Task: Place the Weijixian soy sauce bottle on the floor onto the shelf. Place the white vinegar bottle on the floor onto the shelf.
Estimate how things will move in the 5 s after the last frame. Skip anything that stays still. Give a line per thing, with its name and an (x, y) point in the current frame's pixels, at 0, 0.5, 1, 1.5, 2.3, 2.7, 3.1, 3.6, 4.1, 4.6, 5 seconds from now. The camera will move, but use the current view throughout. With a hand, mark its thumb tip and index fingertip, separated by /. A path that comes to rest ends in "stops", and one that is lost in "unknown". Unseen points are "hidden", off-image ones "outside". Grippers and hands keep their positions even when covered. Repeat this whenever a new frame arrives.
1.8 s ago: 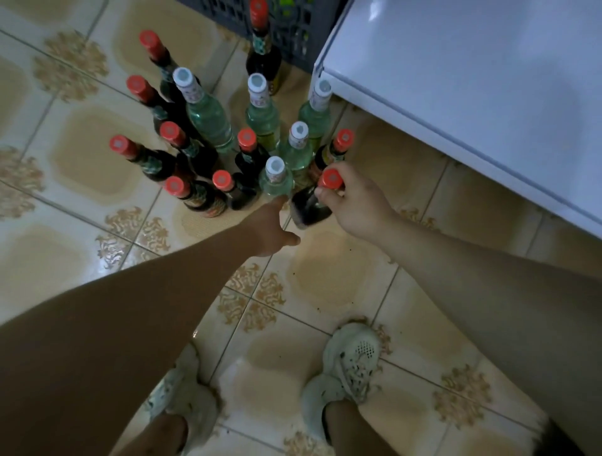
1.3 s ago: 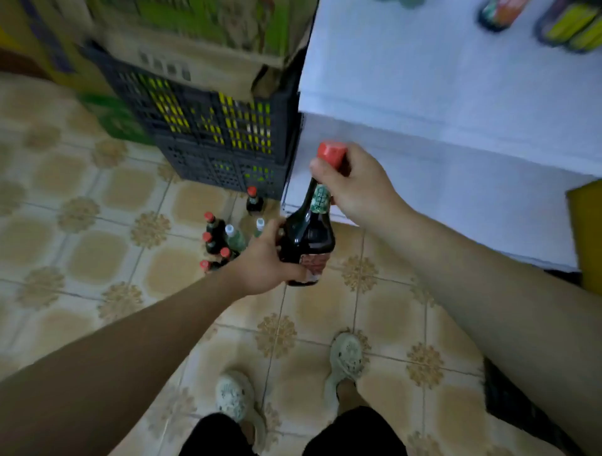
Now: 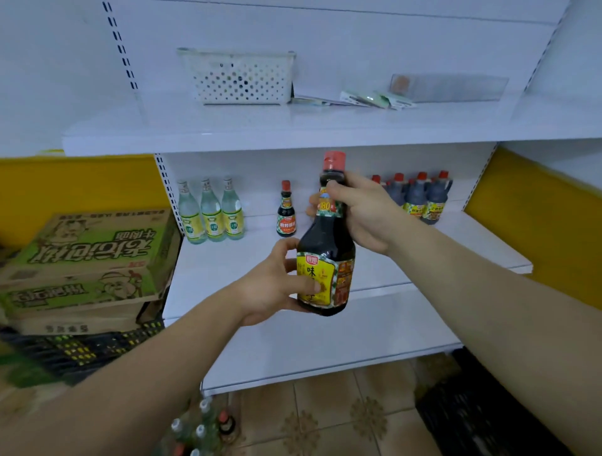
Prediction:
yellow-label Weijixian soy sauce bottle: (326, 249) (321, 249) (352, 243) (337, 239) (325, 218) (324, 217) (325, 216) (329, 221) stops
left hand: (322, 292)/(314, 248) (313, 278)/(310, 243) (354, 267)/(341, 245) (337, 261)/(326, 240) (327, 241)/(320, 223) (331, 240)/(322, 224) (335, 239)/(323, 222) (322, 253)/(307, 235) (243, 358)/(223, 325) outside/(147, 446) outside
right hand: (325, 185)/(318, 185) (318, 222)/(321, 215) (347, 222)/(349, 218) (335, 224)/(336, 217) (327, 217)/(327, 211) (325, 218)/(326, 210) (325, 219)/(326, 208) (339, 230)/(340, 223) (249, 305)/(259, 281) (191, 402)/(198, 377) (186, 446)/(191, 428)

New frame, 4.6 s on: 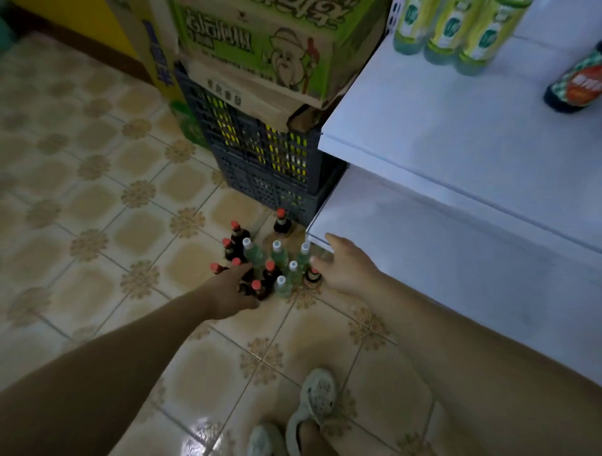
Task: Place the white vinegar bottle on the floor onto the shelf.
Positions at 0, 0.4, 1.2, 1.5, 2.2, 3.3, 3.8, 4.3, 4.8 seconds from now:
clear white vinegar bottle: (283, 287) (283, 287) (276, 291) (253, 265) hidden (459, 57) (417, 51) (416, 20) outside
left hand: (262, 299)/(250, 259) (265, 302)/(256, 278) (270, 308)/(267, 276) (250, 315)/(264, 259) unknown
right hand: (310, 254)/(325, 230) (279, 277)/(288, 264) (271, 277)/(275, 275) (232, 208)/(242, 217) unknown

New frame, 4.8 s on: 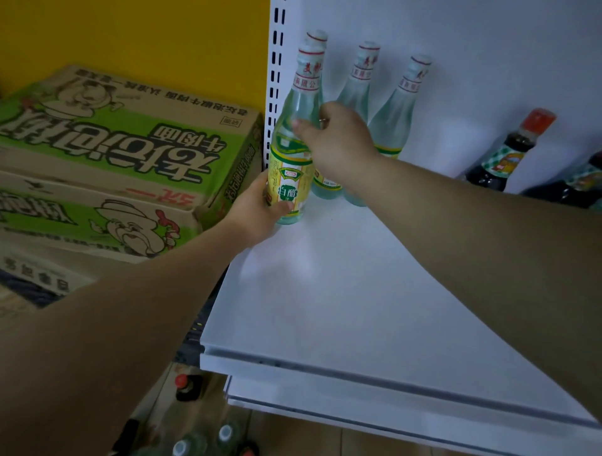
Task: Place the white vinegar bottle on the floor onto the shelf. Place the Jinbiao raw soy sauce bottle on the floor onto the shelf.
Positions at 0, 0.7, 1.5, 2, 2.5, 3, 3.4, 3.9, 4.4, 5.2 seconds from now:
left hand: (291, 204)/(285, 176) (301, 196)/(277, 170) outside/(120, 409) outside outside outside outside unknown
right hand: (293, 114)/(303, 125) (294, 110)/(309, 115) unknown

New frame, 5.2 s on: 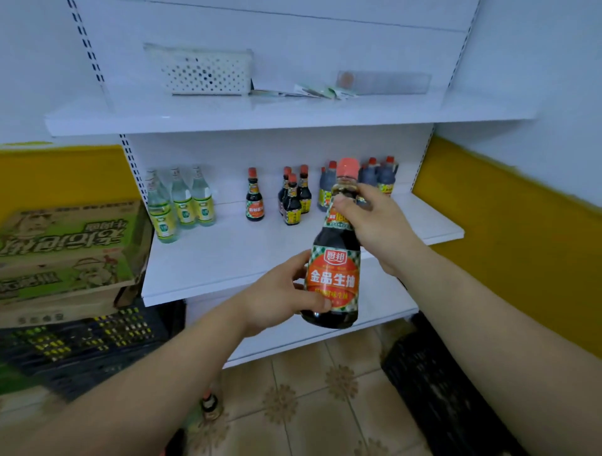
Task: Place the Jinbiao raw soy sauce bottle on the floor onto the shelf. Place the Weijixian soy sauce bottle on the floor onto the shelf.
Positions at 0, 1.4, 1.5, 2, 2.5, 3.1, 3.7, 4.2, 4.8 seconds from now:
orange-label Jinbiao soy sauce bottle: (336, 256) (266, 219) (263, 220) (250, 221) (251, 214) (258, 205) (259, 205) (267, 204) (267, 204)
left hand: (329, 306)/(329, 252) (270, 245)/(263, 228) (268, 246)/(260, 228) (255, 248)/(244, 228) (255, 240)/(244, 220) (262, 229)/(253, 214) (263, 227)/(246, 212) (250, 264)/(242, 249) (163, 400)/(155, 380)
right hand: (333, 193)/(331, 189) (259, 200)/(257, 195) (257, 201)/(255, 196) (243, 209)/(242, 200) (247, 208)/(246, 203) (254, 198)/(255, 195) (258, 208)/(259, 202) (267, 240)/(274, 229) (181, 343)/(189, 326)

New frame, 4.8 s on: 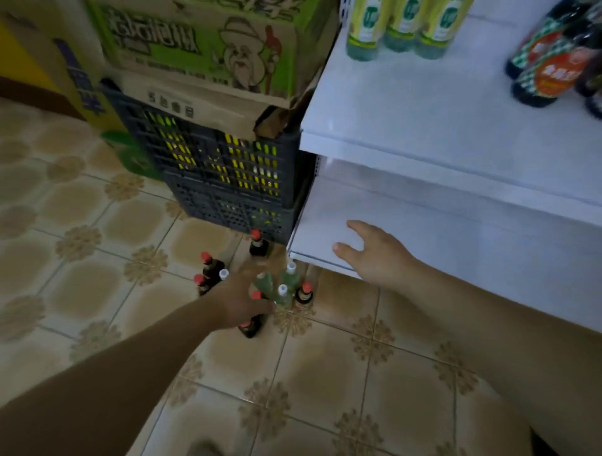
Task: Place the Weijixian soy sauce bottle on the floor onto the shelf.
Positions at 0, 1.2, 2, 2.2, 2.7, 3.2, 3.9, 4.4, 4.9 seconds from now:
yellow-label Weijixian soy sauce bottle: (249, 326) (234, 327) hidden hidden hidden hidden outside outside outside
left hand: (277, 301)/(273, 264) (245, 357)/(234, 319) unknown
right hand: (333, 240)/(346, 216) (231, 318)/(236, 313) unknown

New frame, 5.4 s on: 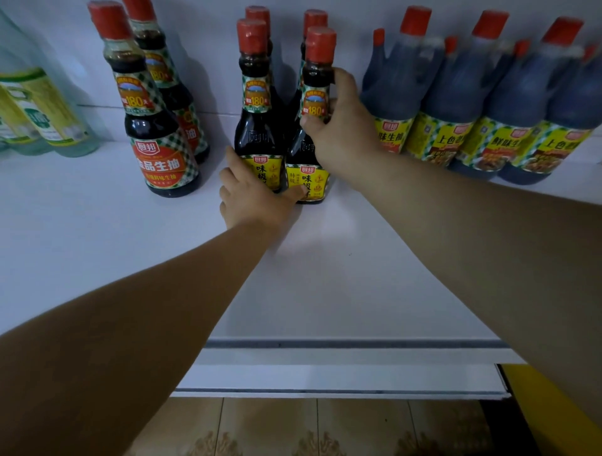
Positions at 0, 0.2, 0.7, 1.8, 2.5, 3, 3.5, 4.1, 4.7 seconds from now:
yellow-label Weijixian soy sauce bottle: (309, 134) (310, 130) (309, 126) (229, 124) stops
left hand: (301, 183)/(227, 143) (300, 177)/(229, 145) (296, 177)/(226, 146) outside outside outside outside outside unknown
right hand: (304, 114)/(321, 70) (304, 110)/(319, 75) (300, 119)/(323, 74) outside outside outside outside outside unknown

